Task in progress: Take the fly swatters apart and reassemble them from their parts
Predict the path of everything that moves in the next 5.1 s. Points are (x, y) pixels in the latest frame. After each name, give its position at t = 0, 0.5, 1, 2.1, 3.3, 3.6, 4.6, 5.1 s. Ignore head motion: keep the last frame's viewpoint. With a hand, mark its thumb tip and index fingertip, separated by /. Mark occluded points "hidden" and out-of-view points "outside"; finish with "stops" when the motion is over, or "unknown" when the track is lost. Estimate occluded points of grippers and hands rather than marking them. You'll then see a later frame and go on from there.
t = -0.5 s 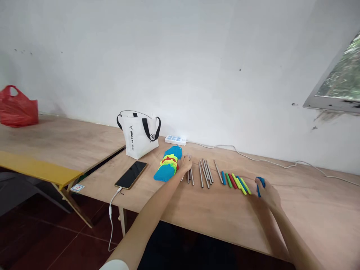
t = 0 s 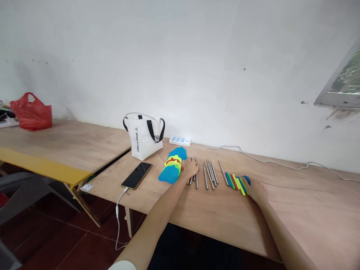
small bunch of metal rods: (191, 171) (193, 171) (196, 170) (200, 166) (196, 166) (193, 166) (193, 169) (193, 169)
bunch of blue handle grips: (247, 181) (244, 180) (249, 181) (249, 185) (249, 185) (249, 185) (244, 185) (240, 182)
large bunch of metal rods: (210, 174) (210, 174) (210, 174) (208, 168) (202, 168) (201, 168) (201, 171) (201, 171)
left hand: (196, 164)/(194, 160) (198, 159)/(195, 159) (205, 174)/(202, 167) (212, 184)/(212, 174) (205, 181)/(202, 173) (204, 185)/(204, 173) (240, 193)/(234, 178) (238, 190)/(233, 179)
right hand: (243, 177)/(244, 180) (239, 177)/(241, 180) (246, 176)/(247, 176) (212, 176)/(211, 172) (203, 184)/(201, 174) (204, 183)/(200, 175) (239, 185)/(237, 181) (236, 184)/(239, 186)

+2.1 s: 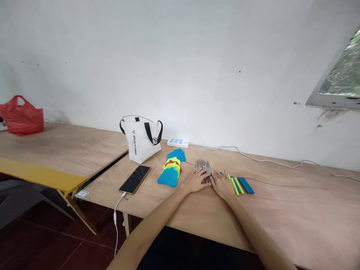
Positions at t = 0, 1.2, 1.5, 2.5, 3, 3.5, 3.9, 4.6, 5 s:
small bunch of metal rods: (199, 168) (195, 167) (192, 168) (192, 171) stops
bunch of blue handle grips: (247, 185) (247, 185) (247, 185) (242, 185) (238, 182) (248, 185) (238, 181) (239, 179) (235, 177)
left hand: (212, 185)/(211, 175) (204, 183)/(201, 175) (203, 187)/(203, 174) (239, 193)/(233, 178) (237, 190)/(232, 180) (237, 191)/(233, 181) (237, 191)/(233, 178) (236, 190)/(233, 180) (230, 190)/(227, 173)
right hand: (211, 177)/(210, 174) (202, 186)/(200, 176) (203, 184)/(199, 177) (238, 185)/(235, 182) (235, 184)/(237, 186) (256, 185)/(258, 187) (240, 182)/(239, 184) (236, 183)/(233, 176) (229, 182)/(226, 174)

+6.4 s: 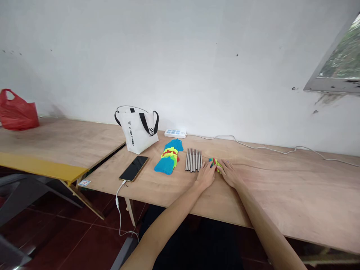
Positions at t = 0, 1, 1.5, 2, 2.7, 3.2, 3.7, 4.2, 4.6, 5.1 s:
bunch of blue handle grips: hidden (224, 168) (225, 169) (228, 171) (231, 172) (232, 172) (231, 172) (230, 171) (226, 168) (221, 165)
left hand: (214, 171)/(217, 166) (216, 172)/(218, 169) (216, 172)/(216, 169) (216, 172)/(215, 168) (216, 172)/(215, 168) (215, 172)/(214, 169) (215, 172)/(215, 166) (220, 174)/(218, 168) (219, 175)/(218, 169) (216, 172)/(214, 167)
right hand: (218, 168)/(216, 161) (224, 164)/(222, 161) (217, 172)/(217, 161) (218, 175)/(215, 159) (216, 171)/(213, 157) (216, 171)/(213, 157) (220, 163)/(219, 156) (234, 167)/(232, 165) (227, 166)/(226, 164) (222, 165)/(221, 162)

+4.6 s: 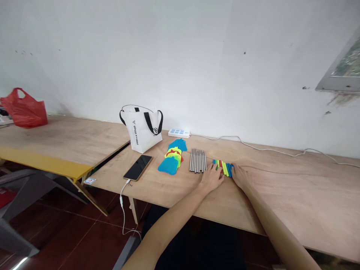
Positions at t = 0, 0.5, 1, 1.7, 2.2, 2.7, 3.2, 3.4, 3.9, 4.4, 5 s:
bunch of blue handle grips: (230, 170) (225, 167) (226, 166) (222, 162) (222, 161) (219, 161) (218, 159) (218, 159) (218, 159) (218, 164) (217, 163)
bunch of multicolored handle grips: (222, 167) (218, 165) (217, 164) (212, 161) (211, 161) (207, 160) (206, 158) (205, 159) (206, 159) (208, 161) (208, 161)
left hand: (223, 176)/(222, 171) (220, 173)/(219, 168) (222, 175)/(223, 170) (220, 174)/(219, 167) (216, 173)/(216, 164) (212, 172)/(212, 163) (211, 171)/(210, 161) (211, 170)/(211, 161) (211, 170)/(211, 160) (212, 171)/(210, 162) (210, 170)/(208, 163)
right hand: (232, 168)/(230, 165) (226, 166)/(225, 163) (224, 166)/(226, 163) (219, 167)/(216, 161) (216, 167)/(213, 160) (211, 166)/(209, 159) (211, 164)/(207, 158) (211, 164)/(208, 158) (211, 164)/(208, 158) (222, 160)/(220, 155) (220, 167)/(218, 160)

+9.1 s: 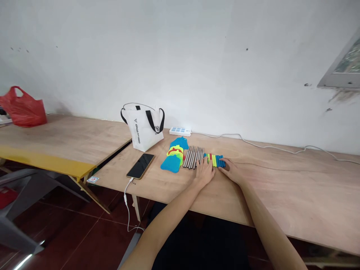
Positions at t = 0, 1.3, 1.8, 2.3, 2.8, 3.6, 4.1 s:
left hand: (213, 168)/(212, 164) (215, 169)/(215, 168) (214, 169)/(215, 167) (218, 171)/(218, 169) (207, 191)/(209, 189) (190, 176)/(182, 183) (191, 176)/(183, 184)
right hand: (219, 167)/(219, 160) (224, 168)/(220, 160) (226, 169)/(220, 160) (227, 169)/(221, 160) (229, 169)/(224, 160) (214, 183)/(210, 178) (213, 184)/(209, 177)

